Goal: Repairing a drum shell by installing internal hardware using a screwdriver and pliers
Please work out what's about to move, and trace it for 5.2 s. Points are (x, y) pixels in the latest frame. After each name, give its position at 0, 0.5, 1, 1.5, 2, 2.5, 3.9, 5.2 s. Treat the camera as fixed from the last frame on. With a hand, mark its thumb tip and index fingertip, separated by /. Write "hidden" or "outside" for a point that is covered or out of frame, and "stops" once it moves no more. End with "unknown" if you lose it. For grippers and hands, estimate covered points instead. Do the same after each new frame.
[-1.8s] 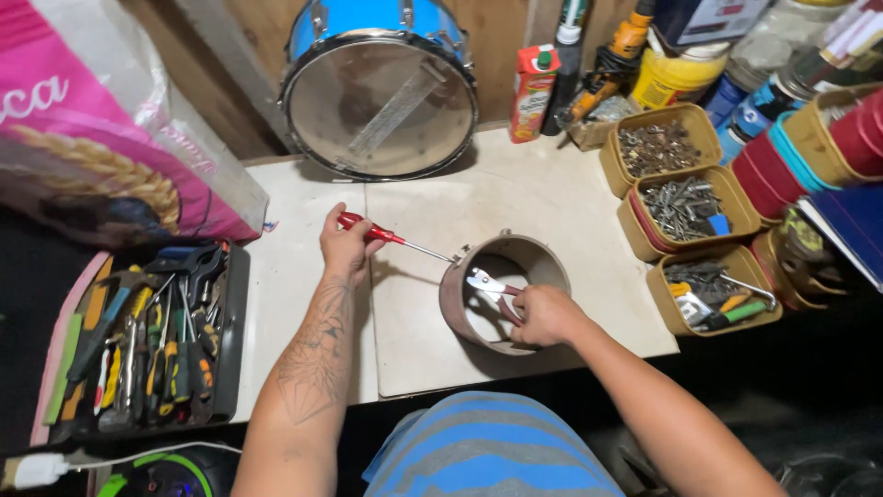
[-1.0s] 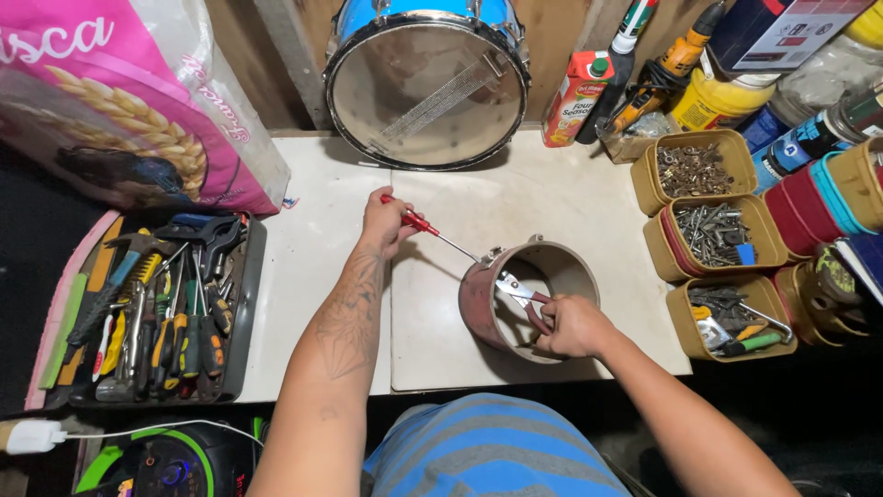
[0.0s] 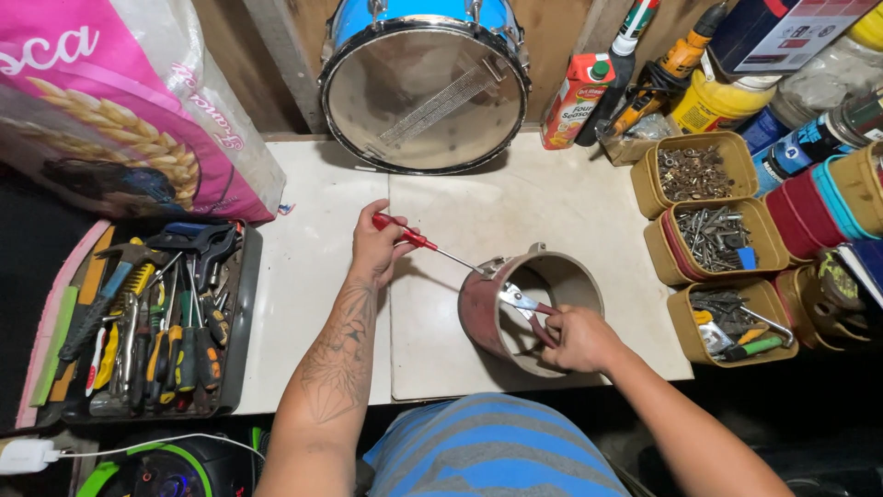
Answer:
red-handled screwdriver: (426, 244) (440, 245) (445, 246) (443, 245) (442, 244) (428, 240) (423, 245) (420, 242)
pliers with maroon handles: (530, 309) (552, 331) (550, 330) (547, 326) (545, 325) (530, 311) stops
left hand: (401, 232)/(385, 203) (413, 231)/(400, 194) (416, 232)/(406, 194) (414, 231)/(404, 194) (414, 231)/(403, 193) (404, 222)/(385, 193) (395, 213)/(372, 210) (384, 212)/(372, 206)
right hand: (546, 357)/(563, 344) (557, 372)/(577, 363) (555, 371)/(577, 362) (556, 369)/(578, 359) (556, 369)/(577, 359) (547, 358)/(564, 345) stops

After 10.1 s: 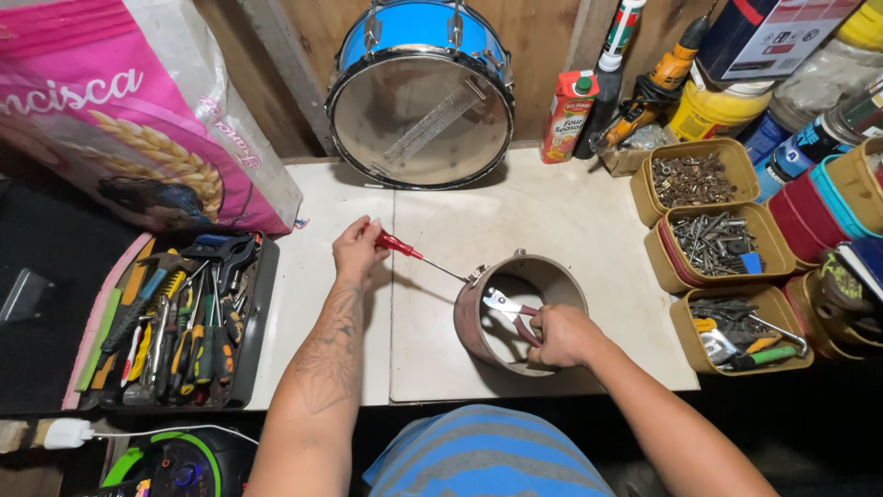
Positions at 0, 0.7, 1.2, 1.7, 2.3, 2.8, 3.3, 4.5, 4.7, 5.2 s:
red-handled screwdriver: (415, 254) (414, 257) (414, 255) (433, 263) (384, 299) (429, 327) (389, 354) (378, 361) (392, 356) (410, 349)
pliers with maroon handles: (515, 311) (514, 310) (514, 311) (521, 336) (547, 322) (590, 306) (706, 254) (692, 239) (657, 263) (644, 295)
small dark red drum shell: (520, 313) (520, 313) (520, 313) (531, 322) (540, 326) stops
left hand: (377, 222)/(368, 220) (375, 225)/(366, 220) (374, 225)/(364, 220) (391, 234)/(389, 237) (388, 248)/(389, 239) (482, 283)/(477, 279) (413, 303)/(415, 301) (404, 307)/(404, 304) (428, 301)/(427, 296) (461, 294)/(460, 289)
right hand: (532, 355)/(544, 344) (532, 353)/(543, 343) (532, 355)/(545, 345) (533, 368)/(541, 355) (571, 376)/(578, 361) (592, 359)/(615, 354) (671, 270)/(691, 291) (670, 270)/(672, 222) (676, 312)/(672, 310) (682, 361)/(673, 353)

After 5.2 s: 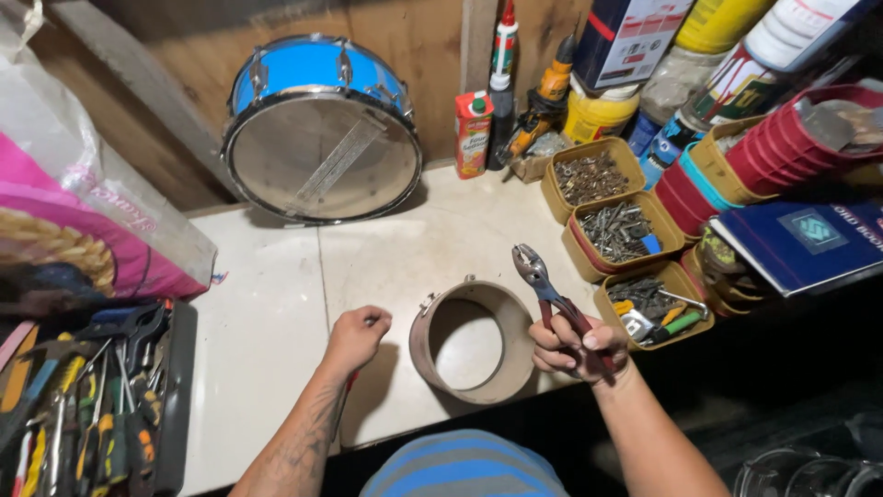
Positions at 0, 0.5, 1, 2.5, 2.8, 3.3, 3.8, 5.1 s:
red-handled screwdriver: (346, 389) (378, 367) (377, 369) (388, 370) (388, 371) (379, 376) stops
pliers with maroon handles: (549, 295) (495, 336) (492, 335) (483, 341) (483, 341) (483, 341) (482, 342) (565, 234)
left hand: (390, 322)/(389, 317) (422, 314)/(422, 317) stops
right hand: (590, 351)/(583, 345) (502, 392)/(522, 386) (493, 384)/(518, 382) (487, 391)/(515, 384) (487, 392)/(516, 385) (488, 392)/(515, 385) (488, 392)/(513, 384) (546, 264)/(555, 267)

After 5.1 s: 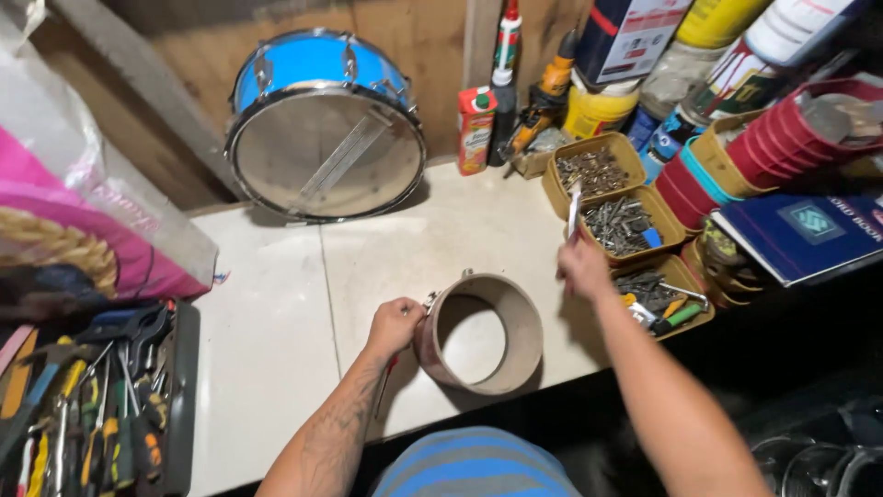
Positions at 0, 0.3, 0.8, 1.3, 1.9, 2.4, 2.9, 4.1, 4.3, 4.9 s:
red-handled screwdriver: (389, 369) (391, 371) (384, 367) (386, 372) (362, 346) (326, 319) (339, 321) (367, 319) (368, 317) (345, 313)
pliers with maroon handles: (571, 228) (584, 224) (539, 296) (531, 309) stops
small dark red drum shell: (477, 333) (477, 333) (477, 333) (477, 333) (469, 328) (447, 328) (450, 343) (471, 326) (471, 327) (462, 330)
left hand: (425, 310)/(427, 314) (422, 311)/(426, 313) (423, 307)/(420, 312) (426, 311)/(426, 315) (365, 309)/(362, 297) (299, 312)/(274, 291) (309, 325)/(286, 311) (343, 317)/(324, 300) (341, 316)/(324, 299) (314, 307)/(297, 290)
right hand: (553, 257)/(561, 261) (576, 216)/(575, 228) (547, 321)/(550, 311) (537, 318)/(541, 311) (432, 364)/(422, 337) (452, 356)/(439, 333) (440, 388)/(437, 367) (461, 390)/(458, 372) (461, 391)/(456, 375) (440, 389)/(428, 358)

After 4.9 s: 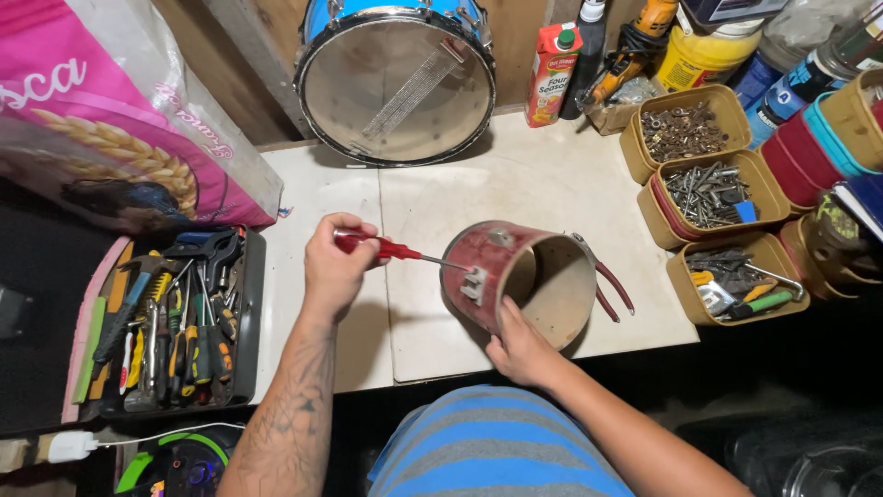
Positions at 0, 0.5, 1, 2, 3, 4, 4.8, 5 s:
red-handled screwdriver: (406, 253) (389, 257) (388, 256) (384, 261) (385, 261) (386, 253) stops
pliers with maroon handles: (604, 275) (604, 275) (596, 264) (549, 265) (512, 271) (503, 274) stops
left hand: (377, 243)/(361, 225) (360, 244)/(341, 237) (359, 240)/(342, 235) (353, 249)/(337, 242) (354, 250)/(338, 242) (358, 241)/(341, 230) (343, 225)/(338, 221) (353, 222)/(345, 228)
right hand: (491, 339)/(482, 308) (457, 328)/(461, 300) (591, 305)/(603, 291) (569, 307)/(551, 280) (520, 293)/(515, 280) (514, 292)/(517, 289) stops

